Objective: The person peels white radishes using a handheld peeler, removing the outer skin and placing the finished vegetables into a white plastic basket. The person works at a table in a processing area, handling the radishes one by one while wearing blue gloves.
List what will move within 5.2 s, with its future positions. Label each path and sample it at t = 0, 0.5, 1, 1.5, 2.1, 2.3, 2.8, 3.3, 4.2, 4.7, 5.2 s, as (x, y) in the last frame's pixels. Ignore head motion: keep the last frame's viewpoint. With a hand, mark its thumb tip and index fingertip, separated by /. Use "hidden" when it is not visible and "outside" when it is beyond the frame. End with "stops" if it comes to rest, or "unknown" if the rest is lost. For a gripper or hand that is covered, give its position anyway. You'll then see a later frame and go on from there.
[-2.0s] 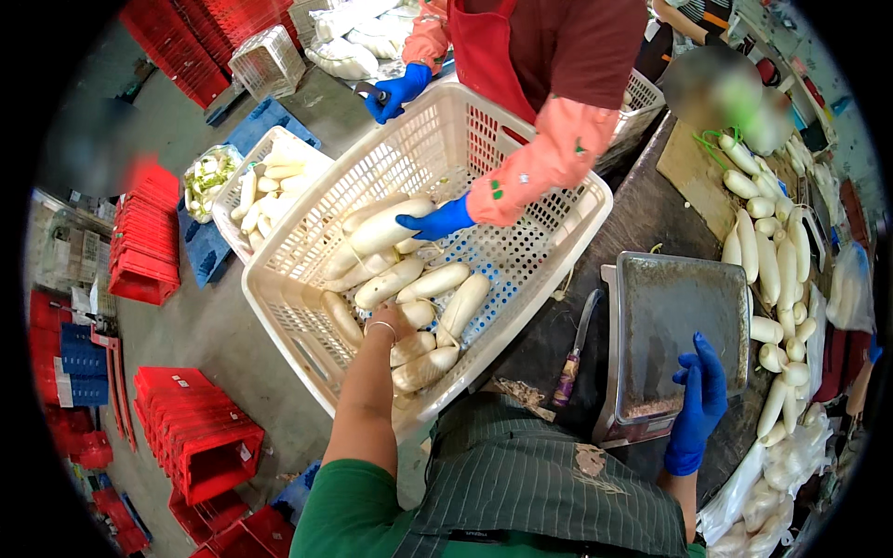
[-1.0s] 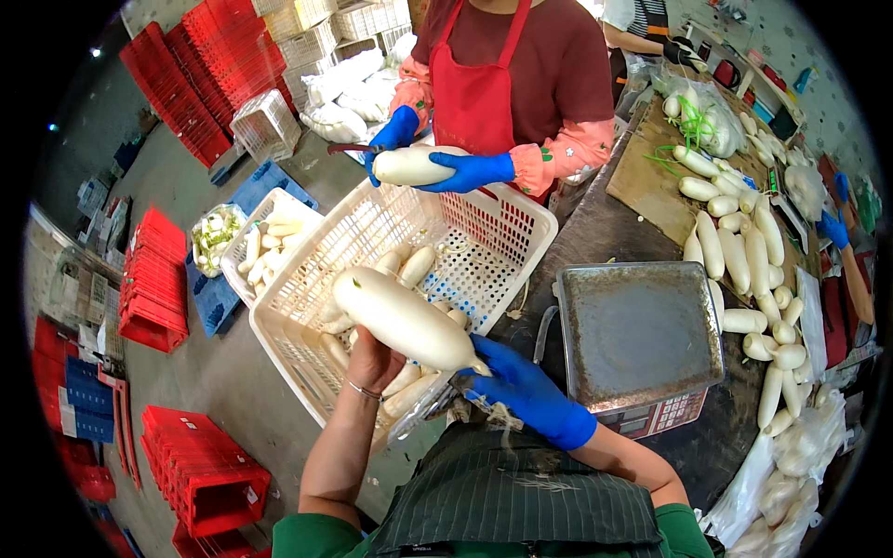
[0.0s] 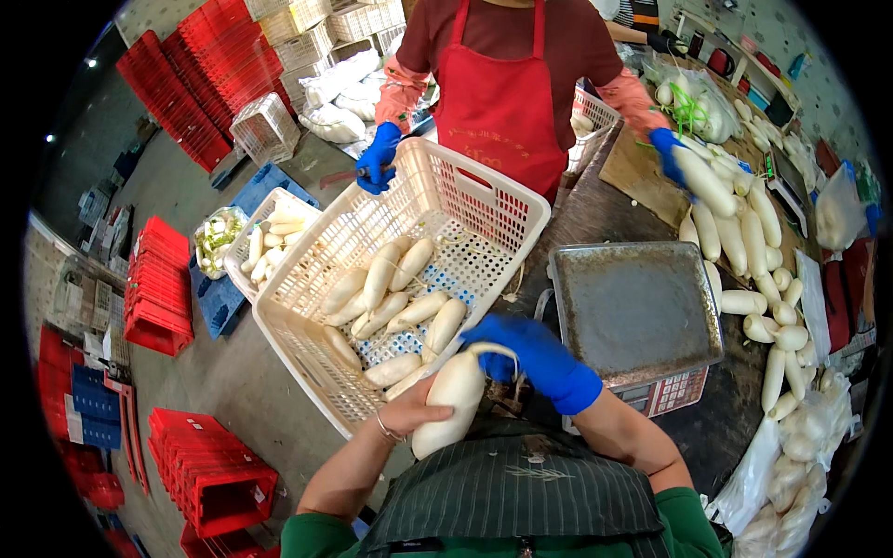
white radish with a curved root: (449, 403) (426, 387) (423, 396) (467, 398) (458, 404) (440, 412) (416, 391) (453, 373) (582, 335) (575, 352) (784, 306)
curved knife with a purple handle: (540, 307) (530, 345) (516, 391) (481, 388) (468, 388) (493, 374) (522, 342) stops
left hand: (444, 409)/(467, 378) (404, 363)/(444, 362) (391, 368)/(453, 368) (479, 429)/(475, 376) (471, 429)/(458, 381) (452, 427)/(439, 378) (358, 351)/(415, 344) (446, 360)/(428, 328) (387, 298)/(480, 287) (477, 344)/(475, 329) (457, 363)/(448, 335)
right hand: (494, 337)/(483, 326) (523, 359)/(549, 316) (518, 414)/(500, 402) (506, 389)/(508, 378) (498, 391)/(498, 381) (500, 385)/(506, 378) (512, 360)/(535, 322) (469, 409)/(482, 345) (631, 338)/(546, 343) (607, 370)/(559, 359) (796, 305)/(783, 299)

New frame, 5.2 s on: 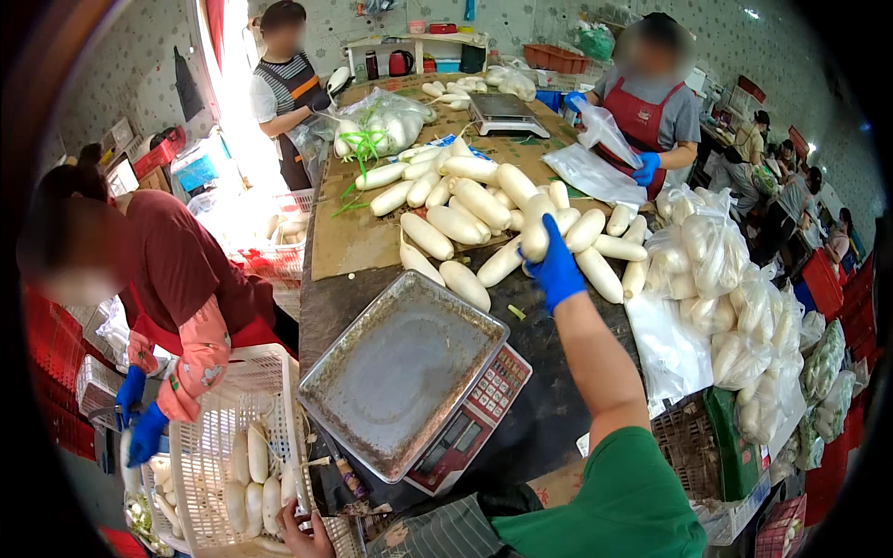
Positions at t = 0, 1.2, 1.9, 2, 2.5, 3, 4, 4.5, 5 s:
smooth white radish: hidden (326, 524) (254, 504) (266, 508) (288, 505) (302, 505) (292, 514) (288, 499) (292, 491)
left hand: (314, 516)/(292, 501) (328, 532)/(318, 521) (241, 520)/(245, 492) (252, 515)/(261, 489) (275, 514)/(301, 504) (300, 516)/(334, 509) (235, 503)/(261, 486) (316, 500)/(304, 467) (243, 442)/(269, 424)
right hand: (545, 217)/(533, 222) (378, 405)/(366, 399) (291, 525)/(259, 470) (291, 524)/(256, 471) (293, 453)/(286, 461) (298, 443)/(302, 451) (333, 471)/(344, 495) (341, 484)/(346, 513) (357, 496)/(342, 509)

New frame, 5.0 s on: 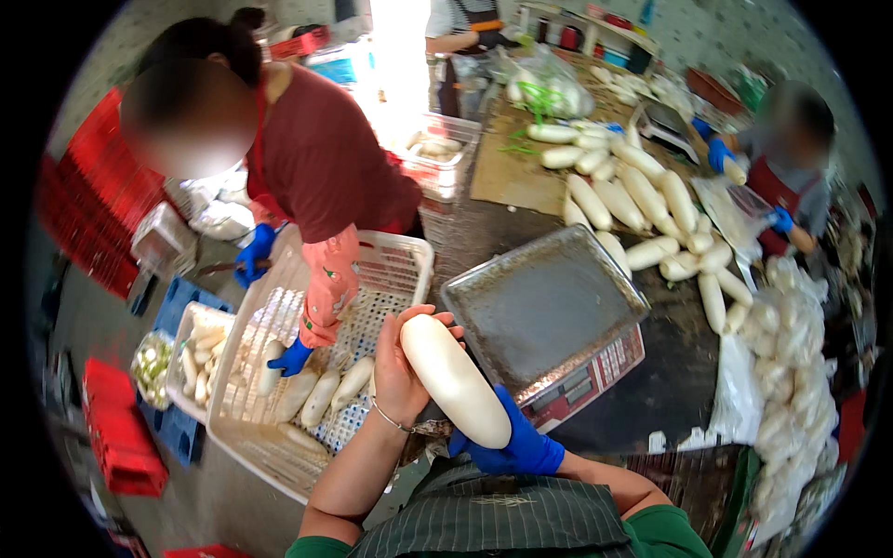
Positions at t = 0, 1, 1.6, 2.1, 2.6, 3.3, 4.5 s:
smooth white radish: (455, 381) (730, 297) (738, 246) (740, 241) (779, 214) (779, 214) hidden
left hand: (388, 317)/(429, 307) (627, 420)/(610, 384) (606, 391)/(596, 374) (620, 387)/(615, 380) (612, 431)/(609, 434) (608, 426)/(602, 428) (561, 442)/(561, 441)
right hand: (493, 408)/(452, 421) (739, 314)/(717, 311) (735, 260)/(742, 256) (746, 258)/(733, 254) (635, 372)/(622, 377) stops

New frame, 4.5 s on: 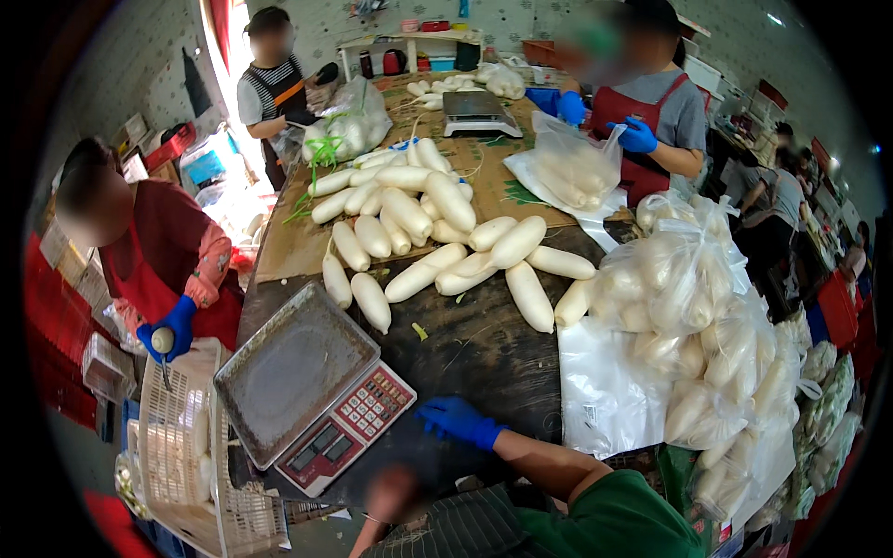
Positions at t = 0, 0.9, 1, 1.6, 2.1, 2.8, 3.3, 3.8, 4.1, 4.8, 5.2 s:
white radish with stringy roots: hidden hidden hidden hidden (235, 463) (245, 448) (163, 444) (188, 471) (217, 494) (234, 509) (227, 522)
left hand: (410, 486)/(411, 484) (393, 512)/(406, 503) (385, 515)/(399, 506) (305, 523)/(311, 522) (227, 481)/(230, 487) (251, 460)/(239, 446) (150, 456)/(163, 430) (159, 492)/(169, 456) (206, 525)/(212, 493) (227, 516)/(240, 490) (201, 519)/(240, 510)
right hand: (422, 412)/(420, 417) (417, 420)/(415, 421) (412, 424)/(410, 425) (347, 476)/(346, 470) (357, 464)/(357, 468) (315, 465)/(318, 469) (263, 465)/(263, 463) (214, 465)/(200, 441) (214, 453)/(204, 441) (192, 449)/(204, 455) (192, 424)/(188, 414)

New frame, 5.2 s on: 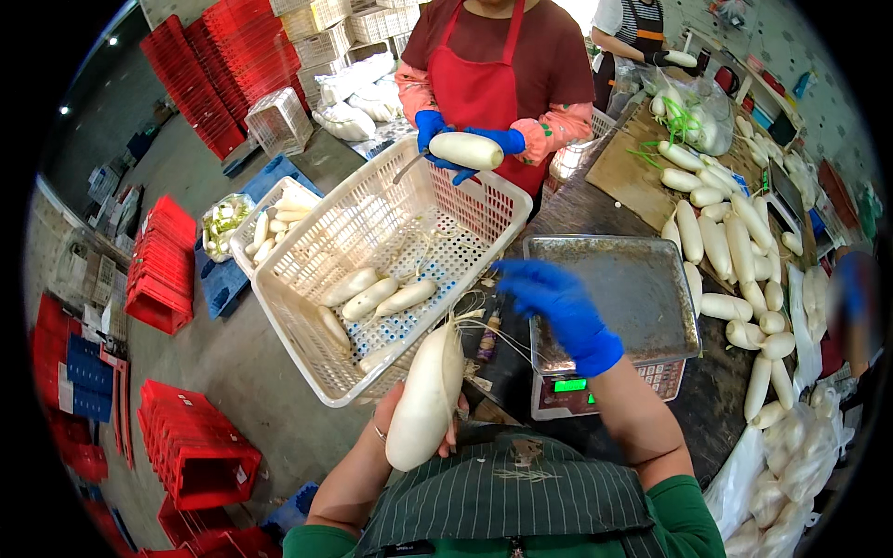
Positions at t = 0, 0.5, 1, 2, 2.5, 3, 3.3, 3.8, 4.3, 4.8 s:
white radish with stringy roots: (426, 396) (450, 401) (490, 417) (566, 337) (584, 368) (778, 322) (756, 299) hidden hidden hidden
white radish with a long root: (380, 357) (380, 357) (380, 357) (380, 357) (380, 357) (380, 357) (380, 357) (380, 357) (399, 341) (374, 253)
left hand: (397, 378)/(466, 398) (424, 407)/(479, 398) (462, 443)/(500, 410) (528, 368)/(521, 303) (577, 363)/(579, 299) (556, 359)/(557, 341) (503, 362)/(505, 357) (360, 335)/(353, 331) (400, 368)/(393, 348) (364, 286)/(402, 265)
right hand: (519, 283)/(505, 262) (481, 308)/(473, 323) (619, 285)/(613, 293) (651, 333)/(609, 310) (620, 403)/(596, 381) (783, 322)/(770, 312) (777, 309)/(774, 299) (692, 335)/(688, 321) (680, 334)/(677, 322) (643, 337)/(639, 324)

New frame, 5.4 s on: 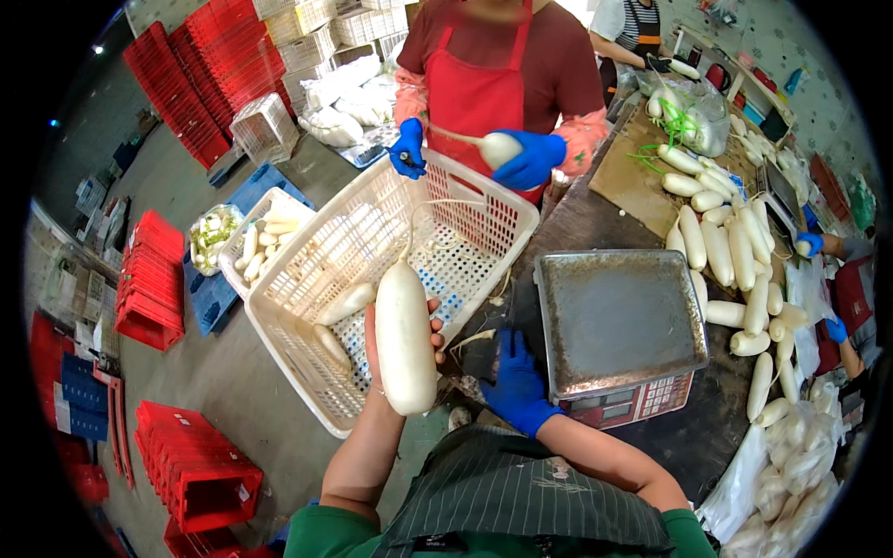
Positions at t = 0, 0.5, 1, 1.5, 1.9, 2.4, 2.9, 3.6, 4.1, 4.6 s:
curved knife with a purple handle: (511, 335) (520, 381) (461, 392) (455, 395) (525, 340) (514, 331) hidden hidden hidden hidden
white radish with a long root: (405, 338) (412, 361) (434, 386) (430, 393) (386, 365) (462, 359) (621, 350) (708, 359) (798, 330) (788, 355)
left hand: (368, 305)/(432, 302) (434, 373)/(414, 333) (446, 415)/(429, 361) (439, 423)/(430, 371) (401, 398)/(392, 342) (400, 306)/(468, 305) (537, 295)/(574, 314) (669, 343)/(662, 347) (679, 383)/(672, 379) (650, 416)/(648, 412)
right hand: (488, 380)/(508, 329) (509, 439)/(493, 421) (481, 406)/(486, 381) (471, 404)/(477, 387) (504, 364)/(512, 354) (495, 401)/(485, 374) (627, 393)/(679, 339) (705, 366)/(736, 335) (799, 356)/(789, 337) (798, 367)/(787, 361)

